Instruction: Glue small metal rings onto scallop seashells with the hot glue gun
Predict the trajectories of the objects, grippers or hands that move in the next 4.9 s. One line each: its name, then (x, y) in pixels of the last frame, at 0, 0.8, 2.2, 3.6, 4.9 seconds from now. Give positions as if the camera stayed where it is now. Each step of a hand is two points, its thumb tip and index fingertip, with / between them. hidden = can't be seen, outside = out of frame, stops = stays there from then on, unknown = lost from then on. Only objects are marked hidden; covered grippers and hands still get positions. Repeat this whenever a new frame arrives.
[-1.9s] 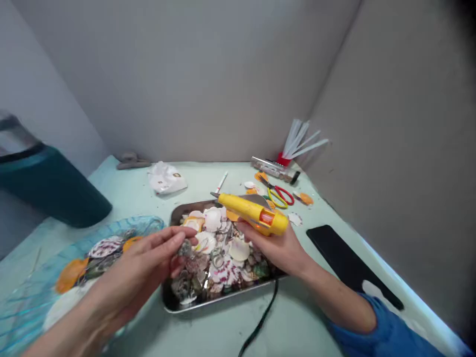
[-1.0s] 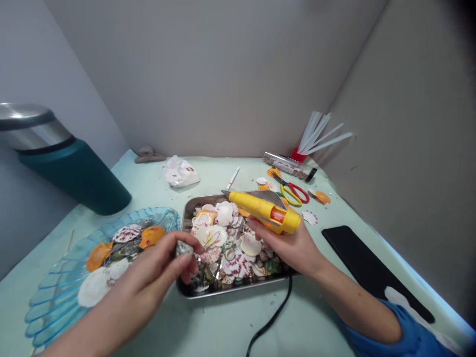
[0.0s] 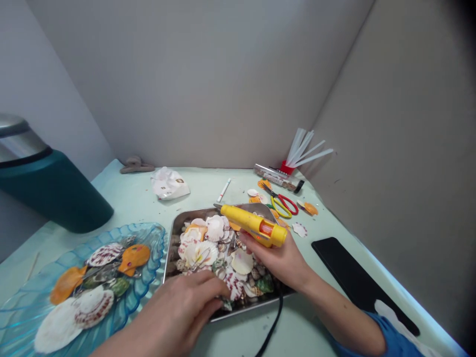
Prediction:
yellow hot glue gun: (255, 225) (255, 227) (258, 229) (260, 229) (259, 235)
white scallop shell with yellow streaks: (202, 255) (202, 255) (205, 256) (200, 246) (182, 239)
left hand: (219, 297)/(229, 307) (218, 275)/(224, 274) (199, 260)/(207, 255) (212, 245)/(206, 236) (188, 233)/(191, 241)
right hand: (242, 237)/(242, 231) (244, 239)/(243, 230) (246, 242)/(246, 235) (247, 242)/(246, 236) (243, 249)/(243, 241)

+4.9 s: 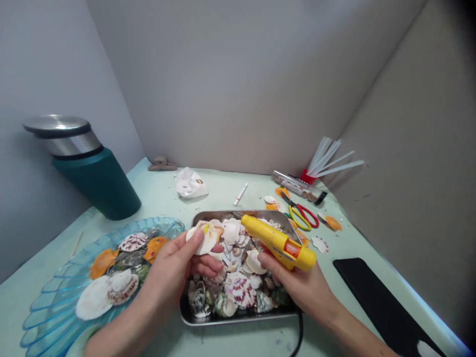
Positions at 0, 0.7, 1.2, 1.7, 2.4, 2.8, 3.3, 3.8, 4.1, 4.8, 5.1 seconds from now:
yellow hot glue gun: (279, 243) (269, 265) (265, 268) (265, 268) (264, 267) (266, 268) (278, 262) (275, 260) (275, 259) (271, 263) (272, 266)
white scallop shell with yellow streaks: (206, 237) (212, 247) (214, 249) (213, 250) (213, 249) (214, 251) (210, 248) (212, 251) (214, 253) stops
left hand: (209, 232)/(211, 240) (219, 243)/(220, 268) (218, 246)/(218, 264) (218, 246)/(217, 264) (217, 246)/(218, 264) (220, 246)/(220, 265) (216, 241)/(216, 260) (215, 241)/(216, 259) (220, 242)/(220, 262) (219, 247)/(222, 261) (221, 250)/(221, 271)
right hand: (261, 255)/(261, 247) (252, 274)/(256, 274) (253, 277)/(252, 271) (253, 275)/(251, 272) (252, 275)/(250, 270) (253, 272)/(253, 269) (257, 265)/(261, 270) (257, 269)/(263, 277) (257, 268)/(260, 274) (254, 271)/(263, 282) (254, 271)/(261, 278)

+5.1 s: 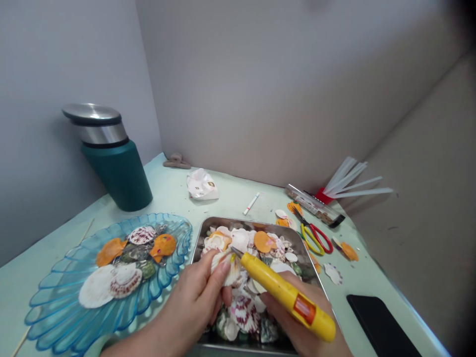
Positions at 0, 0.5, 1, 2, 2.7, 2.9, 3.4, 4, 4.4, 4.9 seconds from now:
yellow hot glue gun: (285, 293) (281, 298) (287, 299) (279, 303) (279, 304) (280, 304) (281, 302) (282, 303) (284, 303) (283, 299)
white scallop shell with yellow streaks: (226, 268) (225, 267) (225, 264) (223, 264) (223, 264) (224, 263) (225, 263) (225, 263) (222, 259) (222, 257)
left hand: (232, 264)/(228, 287) (229, 262)/(227, 284) (227, 264)/(226, 277) (227, 266)/(229, 275) (227, 266)/(229, 276) (228, 265)/(229, 277) (227, 265)/(227, 279) (228, 265)/(229, 273) (227, 259)/(223, 282) (228, 257)/(225, 278)
right hand: (265, 295)/(271, 304) (265, 300)/(263, 293) (268, 304)/(264, 287) (269, 305)/(270, 309) (271, 304)/(273, 309) (270, 305)/(272, 309) (272, 301)/(273, 307) (273, 302)/(274, 308) (273, 298)/(273, 306) (274, 297)/(274, 306)

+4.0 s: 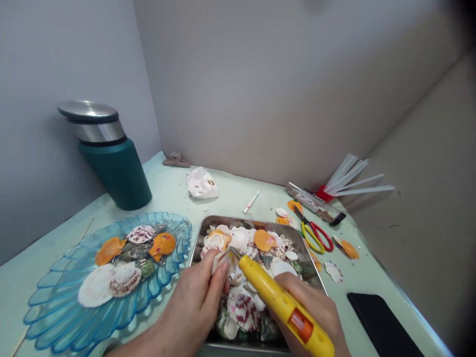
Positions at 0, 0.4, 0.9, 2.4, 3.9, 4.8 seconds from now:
left hand: (227, 264)/(229, 271) (227, 257)/(223, 280) (228, 256)/(225, 277) (227, 259)/(223, 284) (227, 263)/(226, 284) (227, 260)/(220, 285)

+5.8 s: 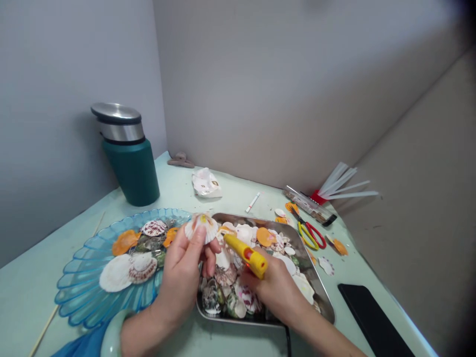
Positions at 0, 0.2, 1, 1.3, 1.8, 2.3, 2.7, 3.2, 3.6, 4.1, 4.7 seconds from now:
yellow hot glue gun: (245, 253) (271, 240) (281, 237) (282, 236) (281, 240) (281, 240) (281, 241) (279, 242) (287, 238) (289, 242) (286, 246)
white scallop shell with yellow streaks: (202, 228) (215, 233) (241, 264) (241, 264) (241, 264) (241, 264) (241, 264) (240, 263) (238, 261) (239, 265) (237, 267)
left hand: (208, 228)/(211, 237) (222, 233)/(221, 250) (251, 262)/(243, 287) (250, 262)/(242, 286) (250, 262)/(241, 287) (250, 261)/(240, 286) (250, 262)/(241, 283) (250, 262)/(241, 285) (246, 257)/(241, 281) (254, 261)/(244, 280) (250, 259)/(244, 284)
right hand: (250, 275)/(248, 271) (259, 258)/(262, 258) (262, 256)/(264, 254) (263, 256)/(265, 253) (262, 253)/(262, 250) (262, 254)/(261, 253) (261, 253)/(261, 250) (258, 253)/(261, 246) (262, 248)/(263, 244) (261, 252)/(262, 248) (259, 255)/(260, 252)

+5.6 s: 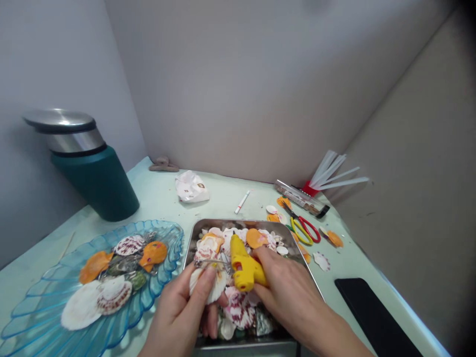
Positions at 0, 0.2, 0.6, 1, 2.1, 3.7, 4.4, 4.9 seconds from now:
yellow hot glue gun: (244, 265) (239, 270) (245, 281) stops
white scallop shell with yellow streaks: (208, 283) (209, 285) (211, 286) (210, 284) (215, 307) hidden (226, 287) (227, 293)
small metal wire clasp: (211, 264) (213, 265) (216, 266) (215, 265) (222, 291) (226, 261) (232, 268) (226, 267)
left hand: (218, 269)/(219, 298) (218, 271)/(221, 301) (223, 275)/(219, 307) (222, 282)/(209, 313) (221, 311)/(217, 323) unknown
right hand: (264, 281)/(254, 268) (253, 293)/(250, 266) (298, 211)/(296, 207) (344, 260)/(339, 263) (331, 296)/(318, 300) (241, 272)/(246, 293) (244, 272)/(252, 297) (245, 278)/(235, 276)

